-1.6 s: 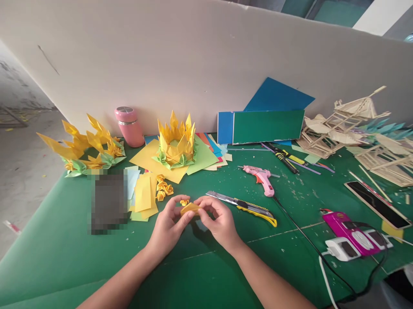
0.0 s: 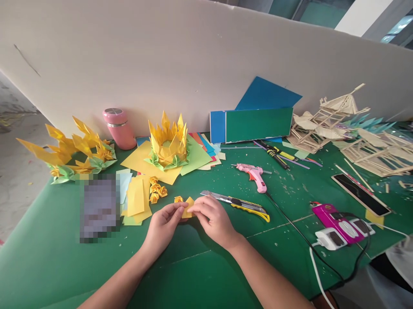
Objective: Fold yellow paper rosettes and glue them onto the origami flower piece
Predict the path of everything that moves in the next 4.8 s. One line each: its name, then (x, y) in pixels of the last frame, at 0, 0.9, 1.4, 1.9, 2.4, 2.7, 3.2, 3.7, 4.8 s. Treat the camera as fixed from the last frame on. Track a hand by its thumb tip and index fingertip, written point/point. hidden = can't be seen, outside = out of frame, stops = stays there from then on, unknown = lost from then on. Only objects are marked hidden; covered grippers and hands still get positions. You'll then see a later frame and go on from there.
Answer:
left hand: (189, 207)/(188, 209) (193, 219)/(193, 205) (192, 219)/(189, 206) (188, 211)/(182, 204) (188, 208)/(186, 208) (189, 209)/(188, 206) (190, 211)/(188, 204) (189, 212)/(186, 210) (187, 213)/(186, 209)
right hand: (196, 208)/(186, 215) (193, 213)/(190, 219) (192, 213)/(191, 216) (192, 210)/(192, 205) (194, 206)/(195, 208) (192, 207)/(194, 209) (191, 210)/(189, 212) (192, 210)/(192, 213) (193, 211)/(194, 210)

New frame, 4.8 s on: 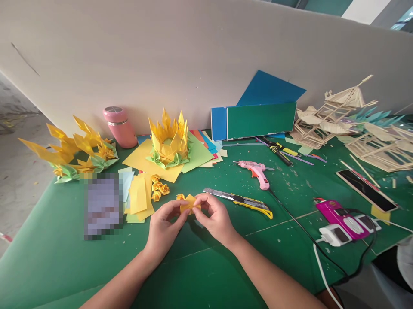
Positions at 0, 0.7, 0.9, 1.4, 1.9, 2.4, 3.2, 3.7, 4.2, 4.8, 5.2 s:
small folded yellow paper: (188, 204) (188, 205) (188, 206) (191, 213) (186, 210) (188, 211) (188, 207) (187, 210) stops
left hand: (189, 210)/(188, 206) (189, 210)/(183, 204) (189, 211)/(182, 202) (184, 211)/(188, 215) (187, 211)/(188, 210) (188, 211)/(187, 214) (184, 207)/(177, 203) (188, 210)/(180, 216) (195, 215)/(190, 212) (187, 208)/(187, 210) (186, 208)/(187, 204)
right hand: (195, 208)/(196, 208) (192, 210)/(194, 211) (192, 210)/(195, 213) (194, 212)/(196, 204) (194, 212)/(196, 213) (194, 212)/(197, 217) (189, 217)/(190, 212) (187, 217)/(190, 215) (185, 220)/(196, 219) (192, 209)/(193, 210) (191, 209)/(195, 206)

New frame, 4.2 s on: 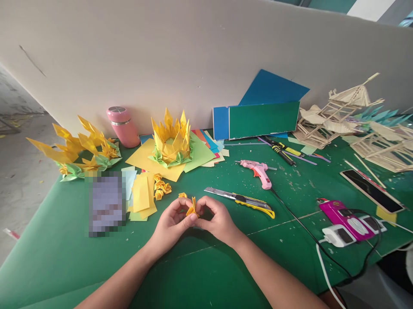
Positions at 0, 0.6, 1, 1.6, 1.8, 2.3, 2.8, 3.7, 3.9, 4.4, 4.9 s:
small folded yellow paper: (192, 207) (192, 208) (190, 209) (188, 216) (189, 216) (192, 206) stops
left hand: (197, 214)/(192, 210) (189, 206)/(189, 209) (188, 207)/(189, 203) (188, 207)/(188, 211) (190, 204)/(188, 208) (195, 209)/(189, 213) (189, 203)/(187, 199) (190, 207)/(191, 204) (190, 208)/(194, 206) (197, 214)/(198, 206) (194, 210)/(196, 204)
right hand: (188, 219)/(198, 217) (194, 208)/(195, 209) (193, 207)/(197, 205) (191, 212)/(196, 217) (190, 212)/(198, 217) (193, 207)/(198, 208) (197, 207)/(190, 207) (193, 214)/(195, 215) (194, 212)/(198, 215) (195, 208)/(199, 213) (195, 206)/(197, 211)

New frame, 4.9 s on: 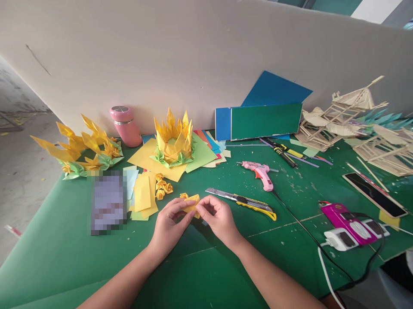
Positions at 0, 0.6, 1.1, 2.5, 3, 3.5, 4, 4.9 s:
left hand: (195, 211)/(198, 205) (194, 211)/(195, 208) (196, 211)/(195, 207) (192, 209)/(196, 208) (195, 211)/(196, 207) (193, 212)/(196, 208) (198, 212)/(196, 207) (193, 207)/(184, 195)
right hand: (197, 206)/(199, 212) (196, 207)/(202, 207) (196, 207)/(202, 207) (195, 211)/(198, 214) (195, 210)/(201, 211) (195, 209)/(203, 207) (196, 211)/(201, 201) (195, 211)/(204, 205)

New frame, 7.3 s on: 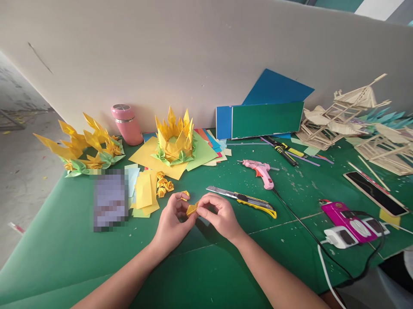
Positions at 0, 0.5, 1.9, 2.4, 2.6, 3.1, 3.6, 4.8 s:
left hand: (197, 212)/(187, 201) (198, 209)/(184, 202) (196, 212)/(181, 206) (197, 210)/(185, 204) (197, 208)/(185, 204) (197, 209)/(185, 205) (192, 205)/(180, 198) (195, 209)/(184, 201)
right hand: (198, 207)/(199, 213) (197, 205)/(196, 207) (201, 210)/(195, 213) (200, 208)/(197, 213) (200, 207)/(196, 212) (198, 210)/(194, 214) (201, 211)/(191, 209) (200, 207)/(204, 214)

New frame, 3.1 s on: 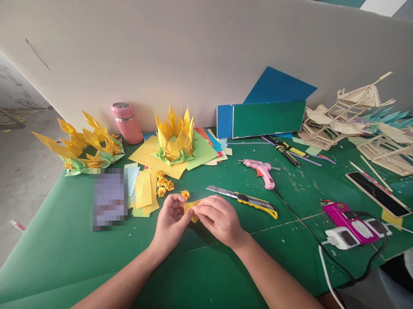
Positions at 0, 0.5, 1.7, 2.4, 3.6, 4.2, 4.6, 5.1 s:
left hand: (197, 208)/(185, 204) (192, 204)/(180, 198) (195, 209)/(184, 201) (196, 207)/(182, 201) (195, 204)/(193, 199) (200, 212)/(197, 204) (199, 209)/(195, 206) (197, 206)/(192, 205)
right hand: (198, 210)/(194, 213) (201, 210)/(191, 209) (200, 207)/(204, 214) (199, 207)/(203, 210) (199, 204)/(200, 210) (198, 206)/(202, 212) (195, 209)/(202, 208) (195, 208)/(202, 211)

